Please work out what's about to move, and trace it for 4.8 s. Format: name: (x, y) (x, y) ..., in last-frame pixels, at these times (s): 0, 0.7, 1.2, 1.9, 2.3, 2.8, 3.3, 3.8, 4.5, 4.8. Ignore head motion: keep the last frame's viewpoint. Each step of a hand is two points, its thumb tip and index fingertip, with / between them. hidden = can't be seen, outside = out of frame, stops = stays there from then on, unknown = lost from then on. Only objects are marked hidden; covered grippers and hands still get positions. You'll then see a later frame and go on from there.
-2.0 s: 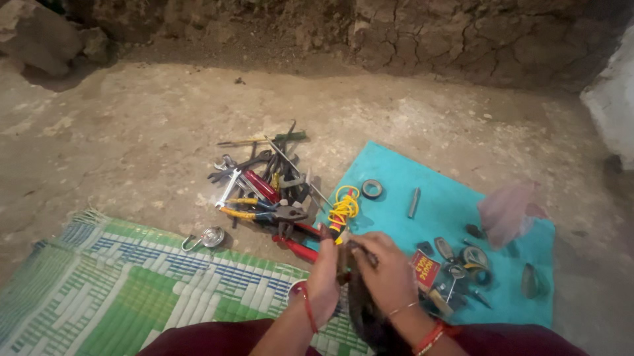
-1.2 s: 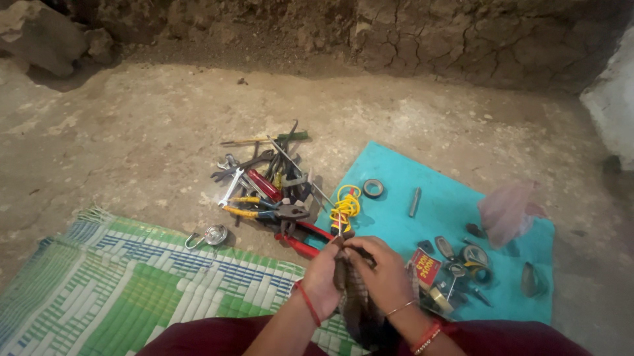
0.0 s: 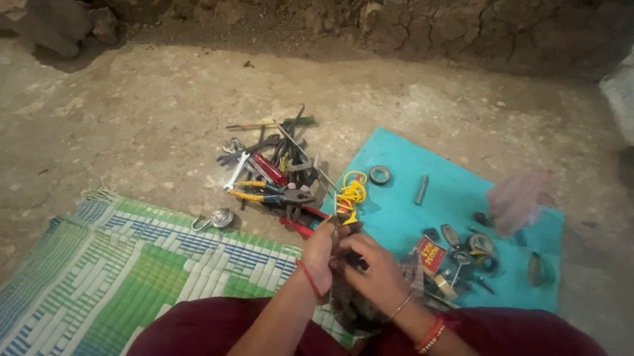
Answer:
dark checkered cloth: (352, 303) (351, 303) (354, 301) (352, 295) (363, 290) (376, 266) (381, 262) (380, 261) (370, 260) (373, 262)
screwdriver with translucent amber handle: (336, 225) (333, 222) (343, 229) (338, 229) (352, 228) (360, 206) (373, 210) (370, 211) stops
left hand: (334, 225)/(349, 217) (331, 224)/(340, 213) (345, 227)/(357, 224) (339, 227)/(348, 223) (352, 228)/(365, 222) (362, 198)/(378, 204) (319, 176)/(325, 175) (194, 98)/(194, 96) (194, 109)/(192, 104) (240, 153)/(241, 146)
right hand: (339, 267)/(339, 251) (340, 262)/(339, 248) (343, 256)/(347, 234) (349, 259)/(346, 240) (361, 244)/(361, 226) (365, 222)/(370, 204) (377, 224)/(379, 211) (376, 227)/(376, 213) (370, 221)/(371, 206) (372, 222)/(372, 207)

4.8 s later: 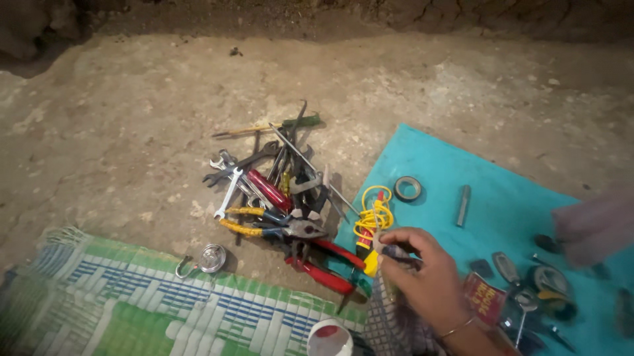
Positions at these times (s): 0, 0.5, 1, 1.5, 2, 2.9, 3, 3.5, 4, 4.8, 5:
dark checkered cloth: (390, 318) (399, 313) (397, 314) (381, 326) (391, 330) (379, 341) (388, 326) (375, 341) (412, 326) (413, 312) (416, 327)
screwdriver with translucent amber handle: (378, 243) (370, 237) (373, 237) (361, 226) (360, 226) (353, 226) (366, 233) (342, 227) (388, 232) (351, 228) (393, 231)
left hand: (185, 206)/(193, 187) (365, 238)/(377, 224) (365, 244)/(380, 234) (352, 235)/(370, 232) (353, 234)/(369, 228) (348, 230)/(362, 220) (360, 237)/(374, 230) (339, 234)/(351, 221) (386, 242)/(397, 219) (359, 239)/(353, 212) (387, 257)/(388, 230)
right hand: (386, 261)/(385, 240) (380, 255)/(377, 242) (387, 245)/(386, 236) (370, 277)/(370, 262) (363, 274)/(368, 250) (363, 277)/(360, 256) (370, 260)/(372, 247) (357, 289)/(357, 271) (398, 237)/(401, 224) (408, 234)/(402, 219) (407, 243)/(399, 229)

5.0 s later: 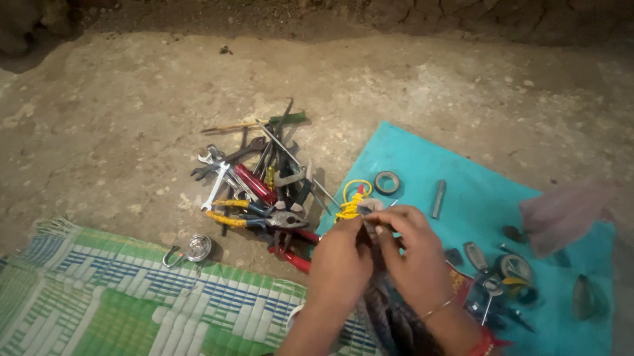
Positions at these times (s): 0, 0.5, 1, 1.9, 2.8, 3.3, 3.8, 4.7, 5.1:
dark checkered cloth: (386, 307) (387, 307) (394, 292) (408, 277) (366, 297) (364, 299) (375, 302) (390, 272) (422, 263)
screwdriver with translucent amber handle: (369, 220) (367, 232) (367, 234) (362, 205) (329, 219) (315, 214) (328, 233) (307, 212) (287, 199)
left hand: (362, 243)/(365, 219) (360, 249)/(366, 231) (362, 250)/(363, 231) (369, 225)/(369, 225) (326, 217)/(335, 209) (317, 216)/(313, 197) (314, 224)/(318, 212) (299, 215)/(309, 209) (278, 195)/(284, 176)
right hand: (381, 230)/(373, 216) (386, 236)/(374, 221) (410, 221)/(404, 208) (430, 201)/(432, 198) (352, 262)/(348, 252) (353, 267)/(347, 253) (354, 248)/(357, 240) (415, 212)/(412, 201) (493, 208)/(497, 205)

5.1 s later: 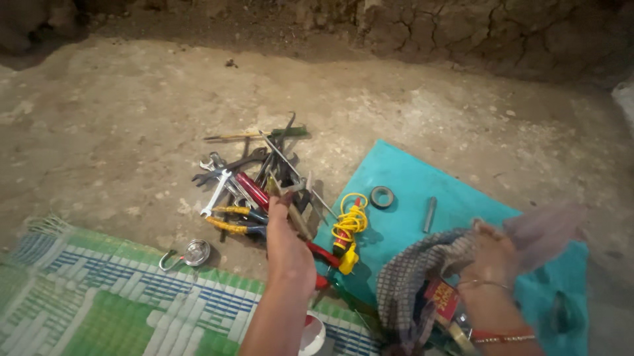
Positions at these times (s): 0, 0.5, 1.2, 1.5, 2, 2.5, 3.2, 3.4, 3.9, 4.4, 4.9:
dark checkered cloth: (411, 279) (387, 334) (389, 329) (387, 316) (414, 300) (407, 306) (408, 303) (403, 303) (399, 308) (394, 313) (391, 323)
screwdriver with green handle: (347, 293) (347, 293) hidden hidden hidden hidden hidden (373, 261) (370, 262) (357, 262) (347, 265)
left hand: (282, 204)/(288, 187) (283, 208)/(294, 196) (356, 268)/(354, 265) (366, 267)/(362, 262) (369, 333)/(375, 321) (365, 341)/(363, 338) (362, 333)/(362, 325) (375, 272)/(383, 260) (366, 242)/(379, 237) (351, 240)/(363, 234) (341, 234)/(354, 231)
right hand: (477, 229)/(481, 226) (350, 286)/(361, 283) (362, 291)/(363, 268) (376, 270)/(368, 254) (433, 247)/(425, 231) (407, 258)/(403, 246) (416, 244)/(417, 218) (403, 236)/(410, 219) (386, 236)/(389, 225) (373, 248)/(372, 233) (361, 258)/(362, 242)

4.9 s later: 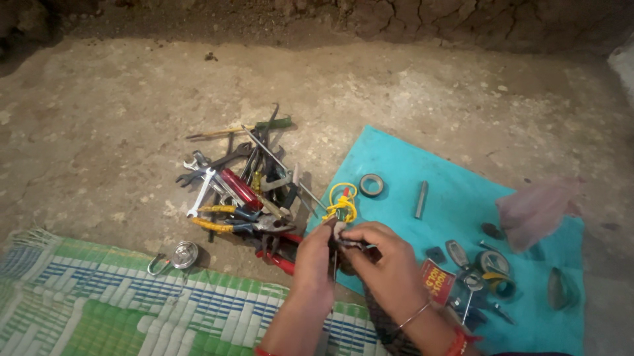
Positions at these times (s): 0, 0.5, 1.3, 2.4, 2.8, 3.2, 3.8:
screwdriver with green handle: (335, 257) (350, 255) (347, 256) (344, 256) (340, 254) (334, 251) (331, 249)
left hand: (328, 225)/(342, 221) (350, 230)/(362, 224) (346, 232)/(358, 220) (342, 234)/(348, 220) (337, 234)/(349, 220) (328, 228)/(339, 215) (330, 231)/(341, 216)
right hand: (348, 249)/(348, 232) (366, 234)/(364, 220) (364, 232)/(363, 220) (358, 237)/(358, 230) (358, 231)/(360, 224) (353, 240)/(351, 230) (349, 246)/(349, 235)

